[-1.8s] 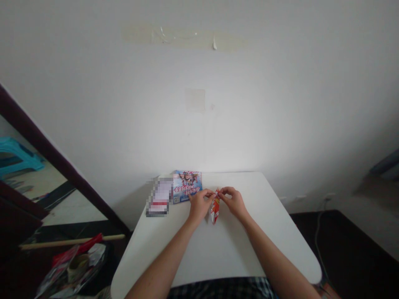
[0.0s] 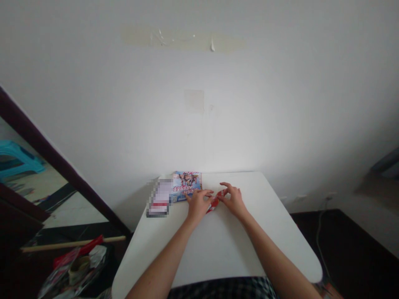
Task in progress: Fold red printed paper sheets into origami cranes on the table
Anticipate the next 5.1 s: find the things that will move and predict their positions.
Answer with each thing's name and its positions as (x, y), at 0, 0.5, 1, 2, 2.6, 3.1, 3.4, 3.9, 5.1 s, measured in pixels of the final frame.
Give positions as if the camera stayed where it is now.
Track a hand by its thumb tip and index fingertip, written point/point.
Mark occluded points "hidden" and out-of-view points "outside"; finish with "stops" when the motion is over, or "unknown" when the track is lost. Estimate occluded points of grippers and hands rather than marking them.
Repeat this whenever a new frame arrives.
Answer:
left hand: (213, 198)/(214, 193) (212, 201)/(213, 197) (212, 198)/(212, 195) (212, 199)/(212, 193) (211, 197)/(209, 189) (212, 197)/(211, 192) (212, 199)/(213, 198) (213, 200)/(213, 197) (213, 200)/(208, 187)
right hand: (220, 197)/(220, 186) (221, 197)/(224, 198) (218, 200)/(220, 201) (216, 198)/(216, 201) (217, 198)/(218, 195) (217, 200)/(217, 197) (217, 201)/(217, 200) stops

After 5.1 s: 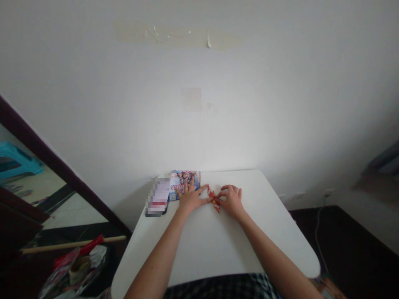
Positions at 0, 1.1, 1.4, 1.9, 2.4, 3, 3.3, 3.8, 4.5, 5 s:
left hand: (212, 199)/(207, 185) (212, 200)/(209, 187) (212, 194)/(210, 187) (211, 193)/(210, 190) (213, 197)/(210, 191) (215, 203)/(211, 188) (213, 198)/(211, 195) (212, 198)/(211, 195) (215, 211)/(211, 192) (212, 204)/(211, 193)
right hand: (216, 199)/(215, 199) (217, 200)/(215, 195) (216, 200)/(215, 193) (216, 197)/(215, 194) (219, 196)/(217, 193) (219, 196)/(217, 192) (217, 196)/(215, 193) (216, 197)/(215, 194) (216, 205)/(215, 196) (215, 212)/(215, 193)

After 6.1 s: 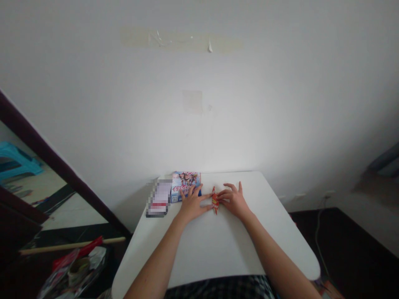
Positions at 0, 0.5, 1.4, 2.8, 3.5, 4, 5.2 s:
left hand: (213, 206)/(212, 196) (213, 205)/(213, 199) (213, 201)/(213, 201) (212, 197)/(212, 197) stops

